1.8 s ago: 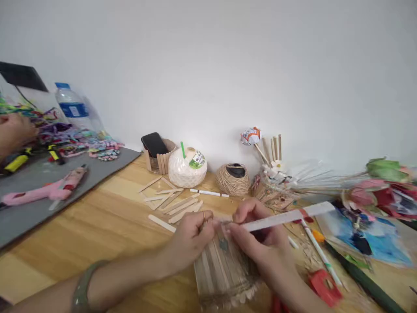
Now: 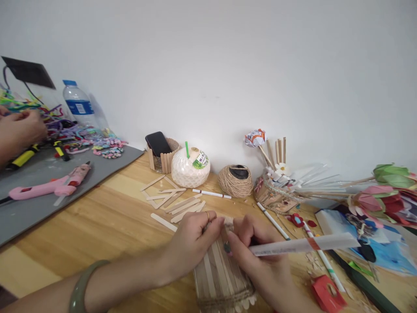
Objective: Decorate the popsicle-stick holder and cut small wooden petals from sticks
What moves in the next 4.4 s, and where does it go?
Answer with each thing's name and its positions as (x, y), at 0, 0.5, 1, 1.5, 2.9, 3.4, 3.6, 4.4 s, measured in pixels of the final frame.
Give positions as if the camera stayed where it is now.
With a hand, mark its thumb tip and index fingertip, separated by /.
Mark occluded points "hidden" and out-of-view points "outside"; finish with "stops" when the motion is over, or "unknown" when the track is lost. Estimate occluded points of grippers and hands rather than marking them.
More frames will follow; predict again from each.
white marker with pink tip: (293, 246) (297, 246) (296, 247) (300, 245) (299, 244) (326, 258) (318, 289) (305, 281)
left hand: (221, 216)/(207, 237) (220, 217)/(206, 238) (220, 218)/(205, 240) (220, 221)/(205, 241) (218, 223)/(203, 243) (221, 228)/(201, 244) (223, 229)/(202, 247) (220, 223)/(204, 245)
right hand: (228, 230)/(248, 257) (231, 233)/(253, 258) (230, 233)/(249, 259) (233, 225)/(253, 253) (234, 227)/(253, 255) (244, 227)/(267, 252) (234, 243)/(260, 277) (228, 236)/(250, 265)

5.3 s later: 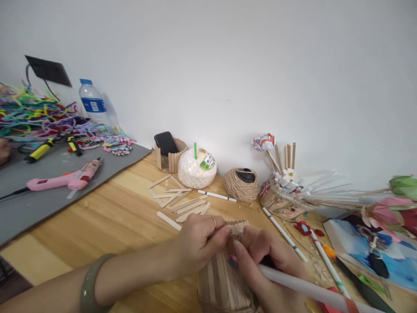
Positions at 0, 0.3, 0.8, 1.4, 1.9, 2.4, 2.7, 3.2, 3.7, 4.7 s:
decorated popsicle-stick holder: (225, 274) (226, 274) (225, 273) (225, 273) (225, 273) (226, 273) (226, 274) (227, 274) (230, 272) (239, 293)
white marker with pink tip: (313, 291) (312, 290) (312, 290) (312, 289) (312, 288) (318, 284) (321, 285) (323, 287) (329, 283) (309, 253)
left hand: (229, 226)/(212, 247) (228, 225)/(212, 245) (228, 226)/(212, 246) (229, 226)/(212, 245) (229, 226)/(212, 246) (229, 226)/(211, 244) (229, 226)/(210, 245) (229, 226)/(211, 245) (227, 224)/(210, 243) (233, 239)/(226, 264)
right hand: (235, 242)/(257, 273) (236, 240)/(256, 271) (234, 244)/(257, 275) (236, 244)/(260, 274) (233, 244)/(256, 274) (238, 243)/(263, 273) (240, 244)/(264, 278) (241, 243)/(265, 278) (249, 236)/(267, 273) (238, 235)/(263, 264)

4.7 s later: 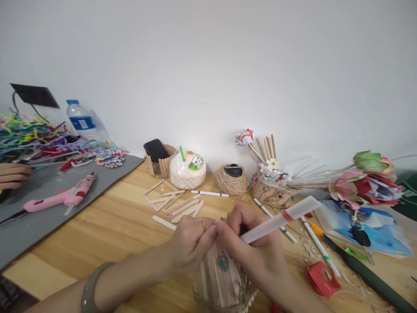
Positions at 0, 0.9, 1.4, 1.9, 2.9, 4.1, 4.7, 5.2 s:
white marker with pink tip: (272, 225) (263, 227) (268, 222) (268, 224) (266, 226) (268, 225) (267, 219) (268, 220)

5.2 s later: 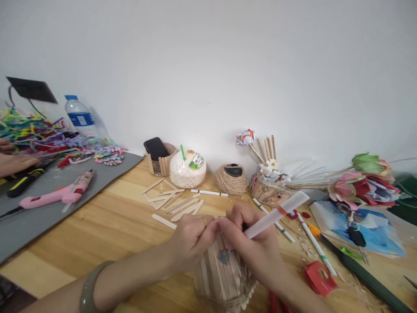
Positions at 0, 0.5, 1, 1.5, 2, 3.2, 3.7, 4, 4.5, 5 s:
decorated popsicle-stick holder: (223, 270) (223, 269) (223, 269) (224, 258) (219, 244) (216, 244) (216, 245) (216, 245) (208, 248) (200, 252)
white marker with pink tip: (269, 219) (270, 221) (269, 222) (294, 211) (271, 222) (262, 222) (262, 222) (261, 223) (274, 225) (271, 241)
left hand: (216, 221)/(210, 247) (216, 221)/(206, 245) (215, 221)/(205, 245) (214, 209)/(199, 231) (211, 200)/(199, 219) (207, 200)/(197, 218) (208, 201)/(197, 219) (207, 200)/(197, 218) (212, 202)/(201, 220) (209, 204)/(195, 224)
right hand: (220, 219)/(241, 240) (219, 220)/(244, 242) (218, 223)/(243, 246) (252, 195)/(265, 224) (221, 210)/(238, 225) (221, 214)/(234, 228) (222, 213)/(234, 227) (221, 213)/(234, 228) (219, 213)/(237, 224) (216, 221)/(234, 238)

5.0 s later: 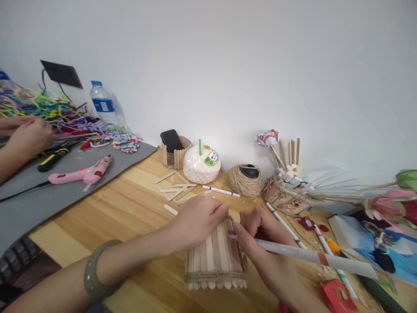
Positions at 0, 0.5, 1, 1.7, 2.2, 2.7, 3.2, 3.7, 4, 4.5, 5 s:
decorated popsicle-stick holder: (215, 250) (215, 251) (215, 251) (213, 251) (214, 253) (214, 253) (212, 254) (208, 265) (209, 269) stops
white marker with pink tip: (301, 254) (305, 265) (283, 277) (261, 277) (258, 277) (259, 274) (292, 221) (312, 233) (309, 251) (298, 243) (293, 232)
left hand: (226, 203)/(211, 222) (226, 203)/(211, 222) (227, 203)/(210, 222) (226, 202)/(211, 220) (226, 204)/(210, 221) (226, 203)/(210, 222) (228, 205)/(213, 223) (233, 211)/(216, 239) (234, 214)/(215, 239) (234, 217)/(215, 239) (231, 216)/(216, 241)
right hand: (236, 222)/(256, 244) (237, 226)/(256, 250) (242, 238)/(259, 266) (238, 239)/(248, 271) (237, 234)/(246, 274) (240, 237)/(248, 271) (251, 211)/(255, 215) (249, 231)/(261, 247) (240, 238)/(256, 262) (237, 234)/(251, 255) (239, 231)/(255, 252)

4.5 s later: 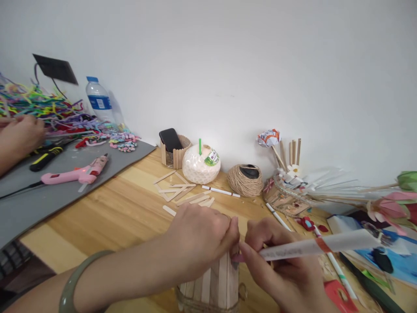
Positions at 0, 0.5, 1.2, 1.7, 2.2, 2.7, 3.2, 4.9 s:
decorated popsicle-stick holder: (210, 274) (209, 274) (226, 258) (230, 248) (228, 228) (224, 209) (224, 207) (231, 234)
white marker with pink tip: (305, 249) (299, 237) (341, 223) (332, 237) (311, 223) (297, 213) (290, 213) (281, 223)
left hand: (235, 220)/(216, 242) (233, 218)/(216, 244) (229, 214)/(214, 240) (225, 207)/(208, 228) (221, 198)/(205, 216) (214, 190)/(198, 204) (213, 188)/(196, 201) (211, 187)/(201, 208)
right hand: (240, 238)/(256, 261) (241, 235)/(259, 258) (281, 202)/(273, 203) (283, 203)/(267, 209) (264, 196)/(258, 193) (263, 194)/(258, 189) (263, 194)/(258, 187) (254, 200)/(243, 200)

